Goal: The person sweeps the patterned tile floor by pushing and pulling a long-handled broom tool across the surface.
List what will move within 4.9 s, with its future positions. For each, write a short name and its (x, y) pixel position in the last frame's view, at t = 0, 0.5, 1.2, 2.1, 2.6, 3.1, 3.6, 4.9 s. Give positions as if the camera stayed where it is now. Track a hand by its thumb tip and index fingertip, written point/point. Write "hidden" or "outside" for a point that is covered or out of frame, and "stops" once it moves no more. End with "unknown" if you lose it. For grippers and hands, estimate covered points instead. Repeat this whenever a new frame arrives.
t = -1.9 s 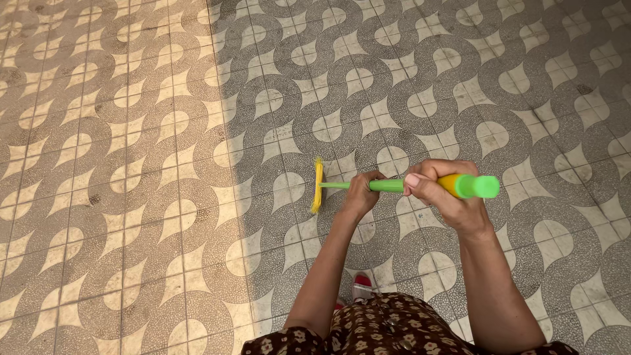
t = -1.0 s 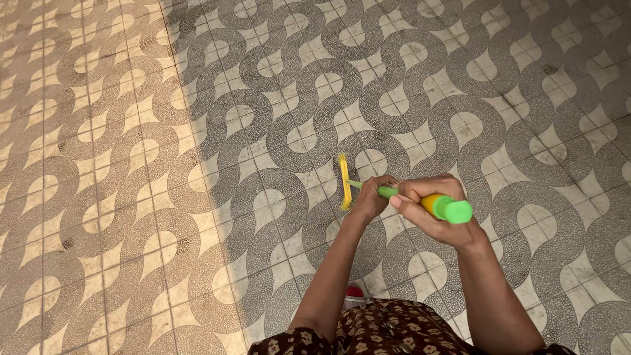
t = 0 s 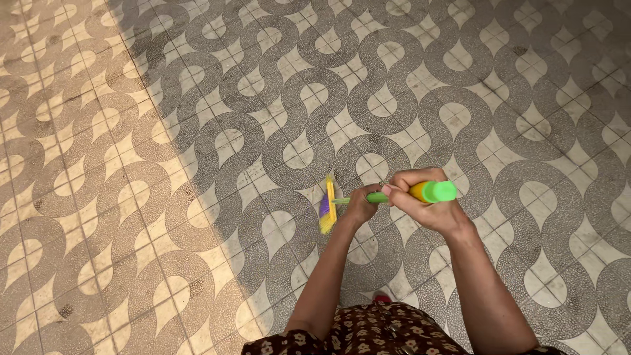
green-handled broom with yellow head: (376, 197) (410, 195) (471, 167) (493, 165) (504, 156) (469, 150) (463, 126) (497, 148)
left hand: (376, 199)/(386, 192) (404, 201)/(406, 200) (462, 175)/(464, 171) (483, 167)/(485, 168) (505, 166)/(501, 164) (491, 126)/(483, 138) (490, 87)/(476, 101) (541, 87)/(523, 101)
right hand: (384, 189)/(414, 204) (466, 164)/(485, 192) (524, 157)/(548, 180) (534, 159)/(567, 176) (630, 147)/outside (456, 167)/(467, 152) (449, 145)/(461, 141) (474, 174)/(488, 175)

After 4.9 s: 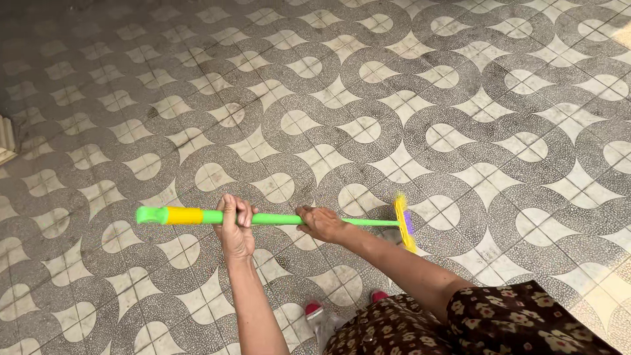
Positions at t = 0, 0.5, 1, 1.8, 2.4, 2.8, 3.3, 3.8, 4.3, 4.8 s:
green-handled broom with yellow head: (279, 219) (206, 220) (241, 224) (184, 210) (334, 191) (400, 237) (347, 223) (405, 222) (347, 210) (460, 194)
left hand: (226, 196)/(239, 210) (134, 200)/(149, 220) (157, 193)/(170, 213) (103, 197)/(118, 208) (347, 205)/(345, 198) (402, 250)/(401, 239) (324, 227)/(322, 220) (388, 228)/(385, 221) (320, 214)/(319, 210) (438, 215)/(424, 206)
right hand: (299, 228)/(300, 214) (229, 225)/(234, 216) (277, 234)/(285, 223) (221, 217)/(225, 208) (310, 171)/(315, 164) (422, 191)/(428, 216) (383, 218)/(389, 233) (469, 204)/(467, 229) (414, 200)/(413, 214) outside/(609, 161)

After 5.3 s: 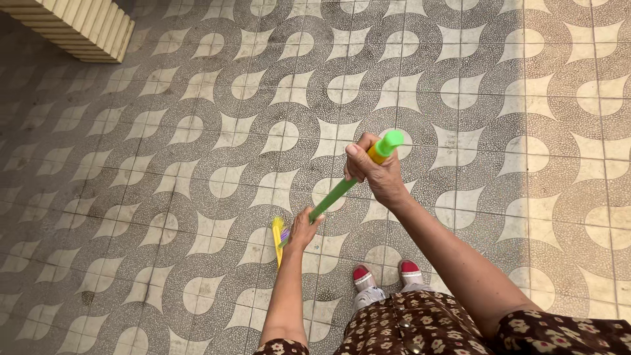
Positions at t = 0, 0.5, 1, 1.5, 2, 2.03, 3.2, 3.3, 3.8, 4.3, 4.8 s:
green-handled broom with yellow head: (327, 201) (334, 181) (346, 155) (348, 149) (405, 78) (401, 79) (388, 47) (383, 51) (322, 133) (392, 27) (330, 63)
left hand: (323, 217)/(313, 217) (322, 199)/(313, 196) (346, 174)/(338, 172) (333, 178)/(328, 173) (403, 112)/(395, 113) (399, 113)/(390, 114) (380, 89)/(369, 87) (379, 90)/(369, 88) (310, 162)/(302, 156) (374, 77)/(367, 73) (328, 106)/(321, 103)
right hand: (351, 147)/(359, 160) (404, 99)/(405, 123) (350, 91)/(356, 112) (406, 65)/(410, 85) outside outside outside outside (359, 67)/(363, 79) outside outside

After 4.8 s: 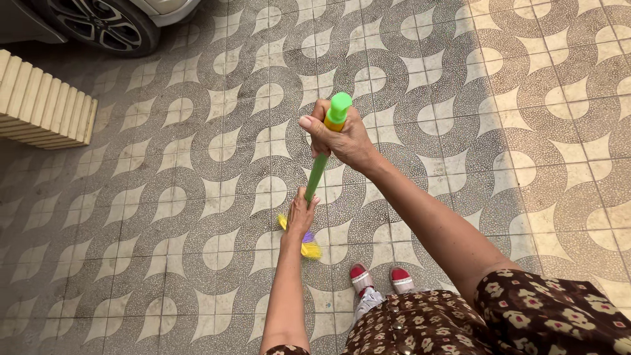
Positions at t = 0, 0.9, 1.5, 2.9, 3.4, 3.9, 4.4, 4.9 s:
green-handled broom with yellow head: (314, 178) (347, 149) (291, 201) (285, 140) (328, 71) (289, 134) (309, 108) (327, 61)
left hand: (317, 199)/(309, 195) (362, 163)/(356, 157) (294, 219)/(287, 216) (286, 174)/(275, 169) (345, 104)/(338, 102) (293, 165)/(285, 162) (312, 148)/(304, 145) (346, 91)/(342, 90)
right hand: (304, 120)/(317, 133) (305, 72)/(322, 94) (295, 141)/(306, 153) (302, 55)/(309, 72) outside (289, 59)/(299, 72) outside/(329, 16) outside

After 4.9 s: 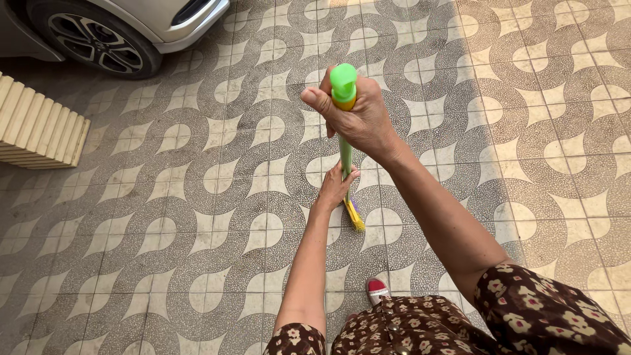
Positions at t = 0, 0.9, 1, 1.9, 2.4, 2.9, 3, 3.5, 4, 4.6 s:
green-handled broom with yellow head: (346, 159) (304, 160) (306, 144) (219, 200) (208, 142) (193, 165) (190, 180) (194, 128) (203, 105) (176, 167)
left hand: (359, 171)/(354, 167) (305, 187)/(294, 184) (311, 170)/(302, 167) (229, 224)/(221, 220) (240, 167)/(231, 165) (219, 191)/(213, 187) (213, 206)/(205, 201) (219, 164)/(211, 161) (234, 136)/(229, 131) (194, 203)/(187, 200)
right hand: (309, 96)/(322, 108) (325, 69)/(332, 88) (320, 37)/(327, 61) (206, 138)/(219, 149) (137, 46)/(161, 68) (135, 97)/(153, 107) (144, 115)/(161, 124) (146, 28)/(165, 48) (125, 23)/(147, 38) (142, 92)/(158, 103)

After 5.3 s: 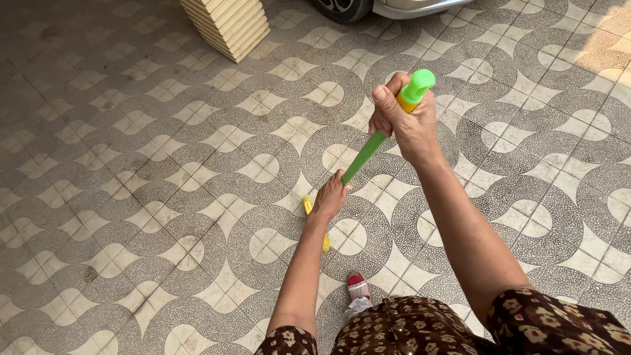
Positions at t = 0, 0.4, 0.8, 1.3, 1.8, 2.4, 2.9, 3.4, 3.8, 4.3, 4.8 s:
green-handled broom with yellow head: (358, 163) (290, 200) (321, 160) (345, 123) (325, 130) (385, 57) (319, 118) (321, 48) (293, 49) (245, 101) (257, 35)
left hand: (349, 186)/(343, 180) (283, 221)/(278, 214) (317, 185)/(311, 177) (346, 149)/(343, 142) (308, 163)/(305, 155) (379, 98)/(375, 96) (306, 149)/(302, 145) (313, 95)/(309, 87) (304, 90)/(300, 88) (244, 138)/(241, 130) (272, 80)/(269, 74)
right hand: (379, 93)/(386, 112) (309, 149)/(316, 161) (347, 80)/(354, 103) (336, 45)/(349, 65) (355, 58)/(360, 74) outside (346, 42)/(350, 56) outside outside (248, 34)/(255, 46) outside

